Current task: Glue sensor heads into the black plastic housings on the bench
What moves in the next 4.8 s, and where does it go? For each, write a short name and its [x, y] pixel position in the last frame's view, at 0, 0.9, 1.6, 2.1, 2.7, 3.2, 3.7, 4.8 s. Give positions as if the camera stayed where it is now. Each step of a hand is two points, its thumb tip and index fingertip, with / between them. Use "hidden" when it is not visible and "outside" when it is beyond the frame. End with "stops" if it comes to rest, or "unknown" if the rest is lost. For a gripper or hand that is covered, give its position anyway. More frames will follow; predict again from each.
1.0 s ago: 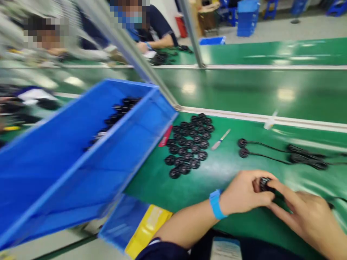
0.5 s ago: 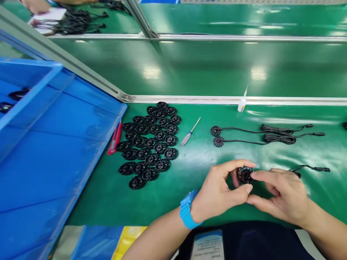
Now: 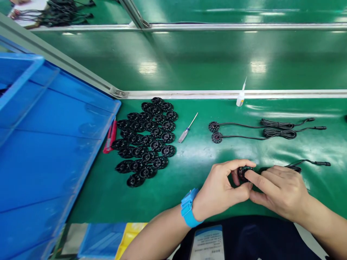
black round housing with cable: [245, 174] [243, 173] [242, 173] [239, 174] [235, 171] [236, 179] [237, 187] [233, 201]
left hand: [248, 187]/[257, 168] [251, 187]/[252, 163] [251, 187]/[251, 164] [249, 187]/[247, 162] [246, 188]/[240, 160] [254, 215]/[233, 175] [255, 217]/[249, 180] [265, 225]/[248, 203]
right hand: [249, 187]/[246, 176] [262, 185]/[260, 168] [262, 184]/[258, 173] [258, 184]/[254, 175] [249, 188]/[244, 183] [261, 189]/[257, 186] [264, 199]/[261, 197] [263, 206]/[258, 205]

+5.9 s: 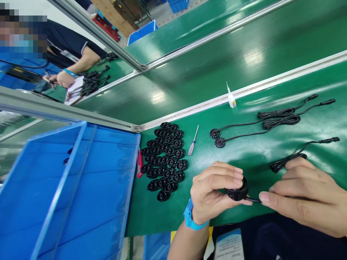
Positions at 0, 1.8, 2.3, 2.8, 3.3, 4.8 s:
black round housing with cable: [237, 191] [220, 151] [219, 152] [219, 154] stops
black round housing with cable: hidden outside [337, 90] outside [243, 172] [239, 163]
left hand: [258, 205]/[243, 188] [227, 158]/[221, 145] unknown
right hand: [284, 200]/[262, 205] outside [334, 95]/[346, 84] outside [242, 182]/[240, 161] [256, 169]/[256, 171]

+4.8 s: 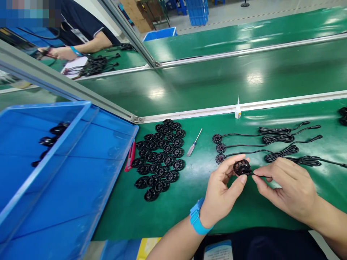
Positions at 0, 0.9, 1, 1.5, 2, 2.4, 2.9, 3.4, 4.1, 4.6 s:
right hand: [257, 177]/[257, 178] [257, 175]/[256, 178] [257, 174]/[256, 178] [256, 176]/[257, 180] [253, 176]/[254, 179] [253, 175]/[253, 179] [254, 175]/[256, 179] [253, 173]/[253, 175] [256, 175]/[255, 173] [237, 115]/[241, 107]

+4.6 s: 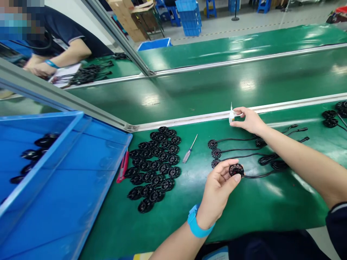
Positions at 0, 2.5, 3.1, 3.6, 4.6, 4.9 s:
black round housing with cable: [236, 171] [241, 171] [240, 168] [239, 167] [244, 177] [246, 184]
small white glue bottle: [232, 116] [295, 157] [233, 115] stops
left hand: [242, 175]/[238, 162] [244, 175]/[241, 165] [242, 169]/[240, 162] [241, 170]/[237, 162] [244, 187]/[241, 171] [244, 195]/[242, 174]
right hand: [231, 121]/[234, 113] [281, 170]/[273, 149] [231, 120]/[233, 114] [268, 149]/[266, 133] [257, 192]/[258, 193] [265, 199]/[262, 201]

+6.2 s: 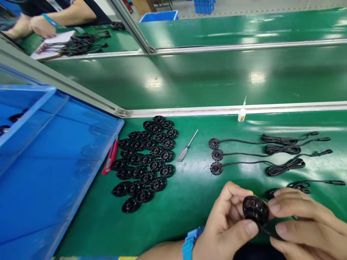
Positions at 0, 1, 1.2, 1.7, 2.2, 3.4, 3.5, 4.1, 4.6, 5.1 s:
black round housing with cable: [255, 209] [250, 199] [250, 199] [249, 197] [245, 201] [254, 212] [253, 213] [252, 200] [249, 192] [247, 193]
left hand: [258, 231]/[253, 204] [262, 218]/[247, 193] [261, 217]/[247, 191] [257, 210]/[247, 190] [252, 213]/[243, 195] [265, 240]/[247, 206] [267, 238]/[245, 211] [267, 230]/[246, 192] [260, 214]/[251, 175] [265, 223]/[251, 174]
right hand: [281, 223]/[281, 232] [269, 210]/[268, 212] [268, 209]/[267, 210] [266, 207]/[266, 208] [261, 211]/[261, 212] [274, 219]/[279, 232] [274, 221]/[279, 235] [269, 213]/[273, 217] [263, 210]/[264, 213] [259, 213]/[261, 218]

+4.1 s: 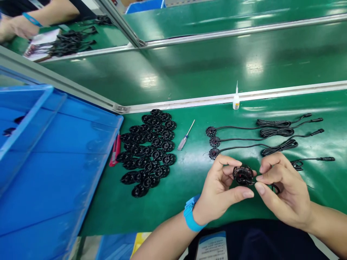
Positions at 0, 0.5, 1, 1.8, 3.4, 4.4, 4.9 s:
black round housing with cable: [243, 175] [241, 169] [240, 170] [237, 171] [238, 169] [244, 185] [248, 179]
left hand: [256, 196]/[238, 169] [250, 184]/[243, 154] [254, 191]/[243, 153] [248, 186]/[240, 153] [247, 181]/[246, 155] [263, 211]/[263, 176] [262, 202]/[261, 175]
right hand: [259, 184]/[261, 186] [254, 183]/[254, 185] [250, 186]/[253, 189] [247, 187]/[249, 190] [247, 178]/[238, 170] [251, 193]/[245, 185] unknown

